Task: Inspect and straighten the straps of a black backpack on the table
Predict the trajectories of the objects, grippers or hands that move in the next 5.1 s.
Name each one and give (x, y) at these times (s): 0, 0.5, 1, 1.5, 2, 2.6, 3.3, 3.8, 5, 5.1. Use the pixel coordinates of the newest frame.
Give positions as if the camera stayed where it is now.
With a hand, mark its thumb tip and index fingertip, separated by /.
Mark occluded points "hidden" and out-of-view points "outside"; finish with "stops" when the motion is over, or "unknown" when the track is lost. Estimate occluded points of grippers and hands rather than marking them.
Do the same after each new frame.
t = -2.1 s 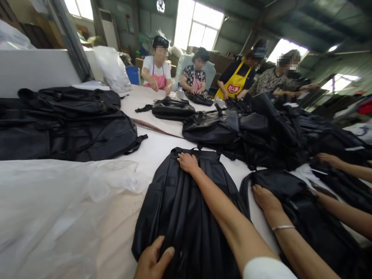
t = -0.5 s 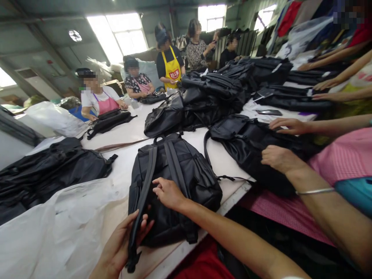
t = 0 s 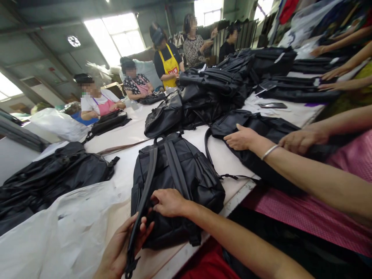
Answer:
black backpack: (176, 190) (176, 189) (177, 189) (176, 189) (176, 188) (176, 189) (174, 190) (168, 195) (148, 202) (149, 203)
left hand: (140, 218)/(147, 212) (142, 217)/(148, 215) (143, 216)/(148, 211) (145, 214)/(151, 209) (146, 216)/(150, 212) (147, 217)/(150, 214) (152, 215)/(150, 211) (150, 216)/(151, 205) (145, 221)/(143, 222) (139, 219)/(141, 224)
right hand: (156, 208)/(152, 202) (155, 205)/(154, 204) (152, 209)/(152, 207) (152, 214)/(152, 211) (153, 211)/(152, 209) (157, 206)/(154, 206) (159, 204)/(152, 207) (146, 207)/(150, 208) (139, 212)/(147, 206) (139, 212)/(148, 205)

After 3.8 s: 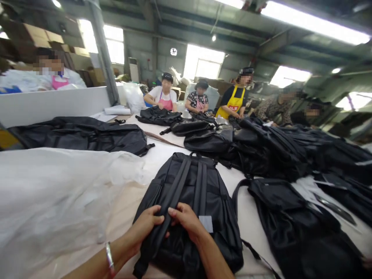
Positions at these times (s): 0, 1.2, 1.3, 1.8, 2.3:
black backpack: (189, 213) (171, 205) (172, 206) stops
left hand: (166, 218)/(167, 209) (159, 219)/(156, 219) (157, 214)/(155, 218) (155, 203)/(157, 214) (153, 208)/(154, 216)
right hand: (169, 208)/(166, 211) (160, 207)/(165, 206) (160, 207)/(165, 206) (163, 208)/(168, 205) (166, 209)/(170, 206)

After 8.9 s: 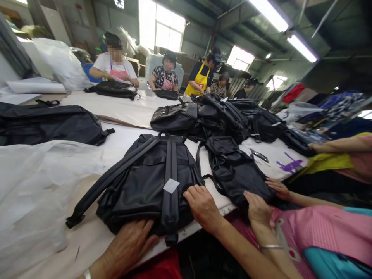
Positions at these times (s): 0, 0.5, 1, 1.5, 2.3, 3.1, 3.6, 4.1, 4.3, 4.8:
black backpack: (152, 186) (156, 186) (152, 184) (162, 184) (159, 185) (156, 186) (154, 187) (149, 188) (152, 186) (155, 185)
left hand: (156, 235)/(158, 222) (154, 235)/(159, 220) (156, 234)/(164, 233) (162, 234)/(169, 217) (157, 228)/(163, 210) unknown
right hand: (190, 199)/(186, 197) (203, 205)/(205, 189) (205, 205)/(201, 194) (210, 202)/(217, 181) (209, 199)/(203, 194) unknown

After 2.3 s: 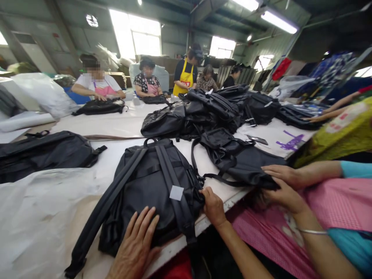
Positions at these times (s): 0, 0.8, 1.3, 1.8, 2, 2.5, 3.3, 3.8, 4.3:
black backpack: (152, 195) (148, 197) (145, 199) (137, 201) (143, 198) stops

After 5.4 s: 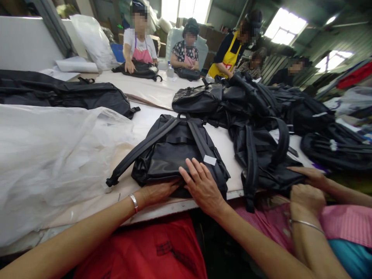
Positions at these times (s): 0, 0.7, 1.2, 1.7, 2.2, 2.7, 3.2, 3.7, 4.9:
left hand: (172, 187)/(185, 182) (167, 196)/(175, 186) (169, 177)/(176, 175) (159, 186)/(172, 179) (159, 182)/(170, 177) (157, 185)/(170, 178) (152, 189)/(160, 174) (153, 185)/(159, 172) (163, 193)/(160, 178)
right hand: (188, 187)/(182, 173) (190, 189)/(185, 188) (193, 187)/(191, 173) (203, 182)/(194, 176) (174, 179)/(174, 164) (175, 154)/(177, 152) (170, 163)/(171, 159) (155, 161)/(156, 163) (173, 175)/(171, 171)

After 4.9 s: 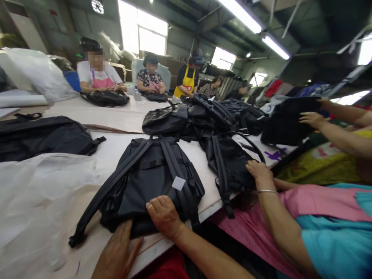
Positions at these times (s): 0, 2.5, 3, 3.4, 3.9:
black backpack: (152, 186) (158, 173) (158, 171) (153, 177) (147, 184)
right hand: (148, 212)/(145, 208) (202, 207)/(201, 190) (201, 204)/(201, 188) (204, 203)/(203, 187) (196, 206)/(187, 196)

